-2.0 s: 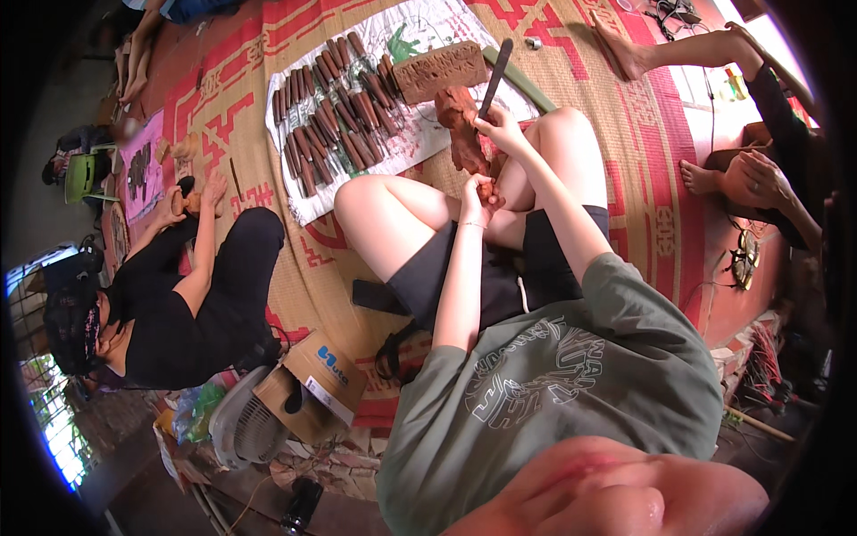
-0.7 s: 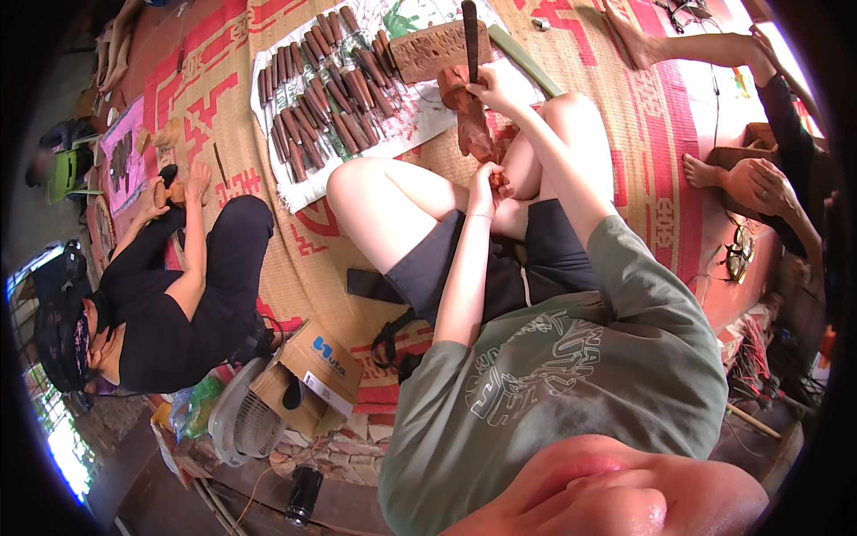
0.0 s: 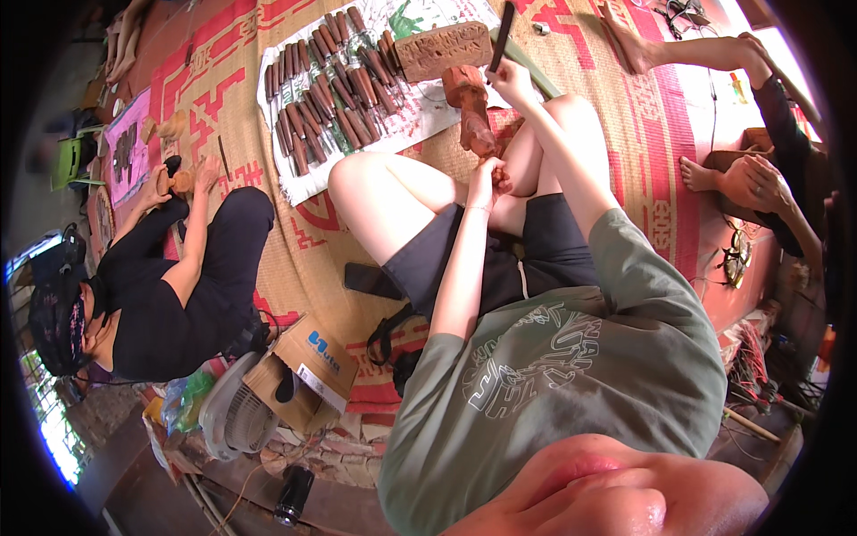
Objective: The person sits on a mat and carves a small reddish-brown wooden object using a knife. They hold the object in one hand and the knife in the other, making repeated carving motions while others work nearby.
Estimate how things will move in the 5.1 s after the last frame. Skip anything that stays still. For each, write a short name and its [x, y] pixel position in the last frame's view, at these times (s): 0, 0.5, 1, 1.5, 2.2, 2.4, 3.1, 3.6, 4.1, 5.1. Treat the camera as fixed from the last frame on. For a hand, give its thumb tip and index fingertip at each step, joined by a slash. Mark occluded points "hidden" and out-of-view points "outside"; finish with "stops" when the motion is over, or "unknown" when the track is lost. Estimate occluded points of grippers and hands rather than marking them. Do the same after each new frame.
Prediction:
reddish-brown wooden figurine: [474, 118] [461, 121] [449, 127] [458, 122] [468, 121] [473, 120] [481, 119] [476, 117] [478, 117] [482, 110]
long dark carving knife: [501, 40] [546, 88] [515, 93] [531, 93] [535, 92] [536, 93] [531, 87] [516, 84] [505, 89] [469, 85]
left hand: [499, 162]/[496, 170] [472, 156]/[481, 155] [482, 153]/[484, 158] [493, 154]/[492, 154] [477, 150]/[487, 149] [483, 150]/[484, 151] [493, 162]/[478, 157] [492, 161]/[482, 160] [493, 162]/[482, 160] [489, 167]/[472, 163]
right hand: [486, 75]/[495, 74] [516, 108]/[517, 108] [496, 124]/[498, 122] [502, 118]/[503, 117] [505, 117]/[504, 115] [507, 116]/[505, 116] [497, 120]/[496, 116] [490, 123]/[492, 113] [490, 126]/[489, 112] [462, 122]/[470, 116]

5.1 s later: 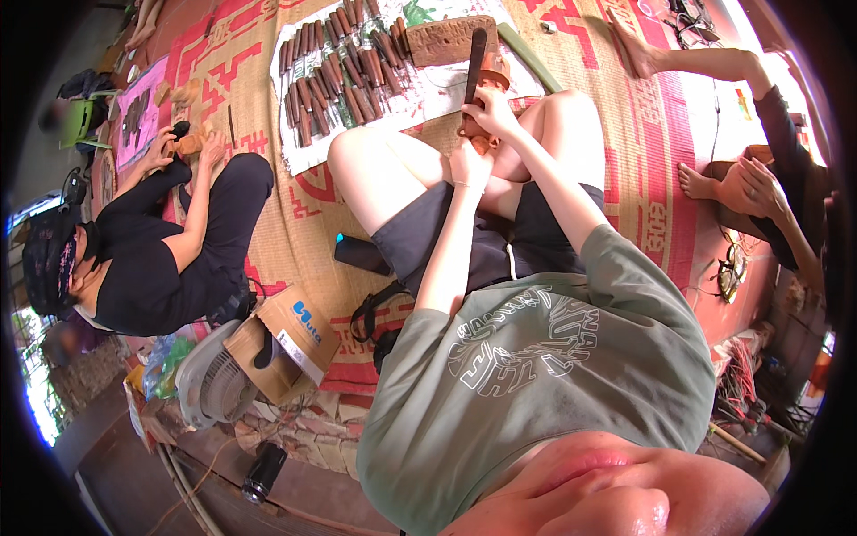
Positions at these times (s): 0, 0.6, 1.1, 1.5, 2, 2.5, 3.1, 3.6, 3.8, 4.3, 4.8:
long dark carving knife: [474, 71] [485, 73] [483, 77] [484, 74] [484, 74] [508, 67] [480, 76] [480, 76] [491, 74] [506, 81] [551, 95]
right hand: [464, 105]/[472, 100] [470, 103]/[478, 100] [469, 107]/[477, 103] [470, 106]/[476, 102] [468, 110]/[478, 107] [478, 100]/[481, 97] [469, 109]/[476, 105] [468, 110]/[473, 105] [471, 106]/[476, 102] [482, 100]/[482, 96] [511, 102]/[511, 96]

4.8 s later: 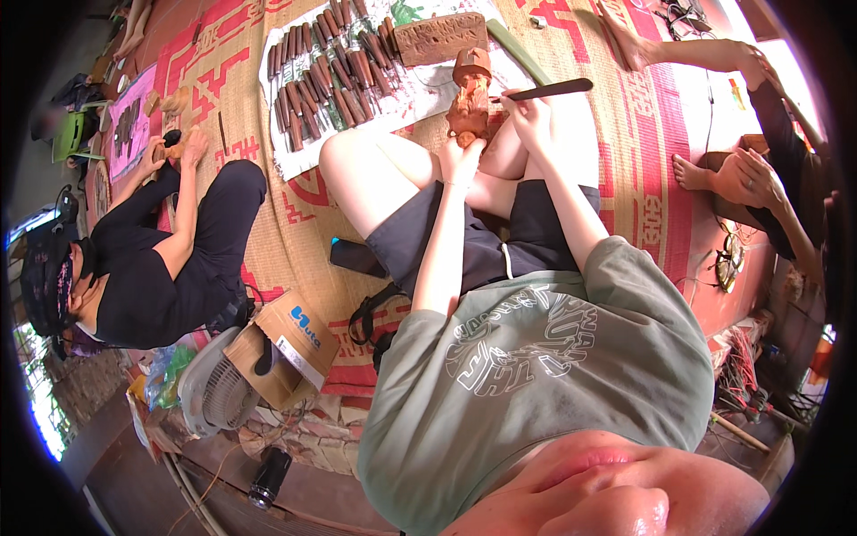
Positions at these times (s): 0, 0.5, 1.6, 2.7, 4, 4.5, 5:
long dark carving knife: [542, 91] [521, 92] [514, 102] [528, 89] [508, 100] [535, 105] [532, 108]
right hand: [503, 100]/[502, 94] [489, 113]/[491, 107] [484, 114]/[485, 108] [489, 102]/[490, 98] [487, 110]/[484, 106] [497, 105]/[494, 100] [487, 116]/[486, 111]

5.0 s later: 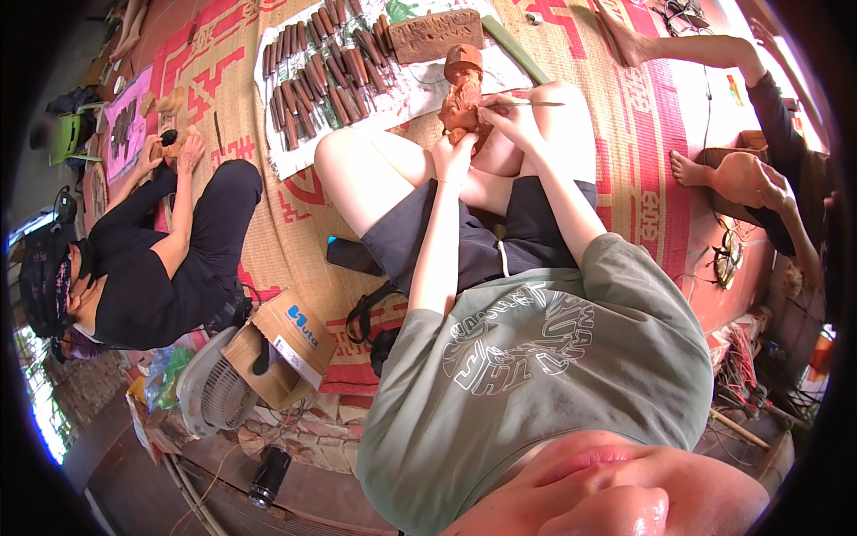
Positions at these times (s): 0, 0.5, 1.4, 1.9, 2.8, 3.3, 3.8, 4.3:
long dark carving knife: [525, 103] [522, 98] [529, 108] [544, 102] [538, 117] [520, 126] [534, 126] [531, 125]
right hand: [479, 112]/[478, 107] [482, 113]/[485, 108] [489, 114]/[489, 110] [497, 95]/[500, 94] [495, 110]/[497, 109] [484, 119]/[487, 116] [492, 113]/[496, 112] [495, 116]/[497, 115]

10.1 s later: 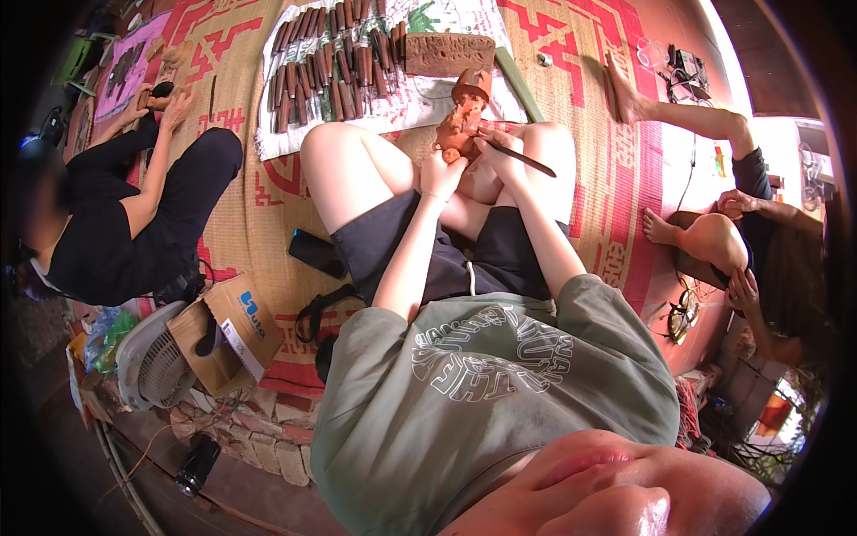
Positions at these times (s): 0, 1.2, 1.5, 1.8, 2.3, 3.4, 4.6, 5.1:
long dark carving knife: [518, 157] [493, 96] [517, 92] [496, 93] [544, 153] [516, 161] [527, 155] [526, 142]
right hand: [480, 140]/[483, 137] [462, 125]/[462, 118] [474, 106]/[477, 104] [464, 116]/[468, 111] [493, 141]/[499, 141] [474, 145]/[479, 143] [485, 143]/[489, 141] [482, 139]/[487, 137]

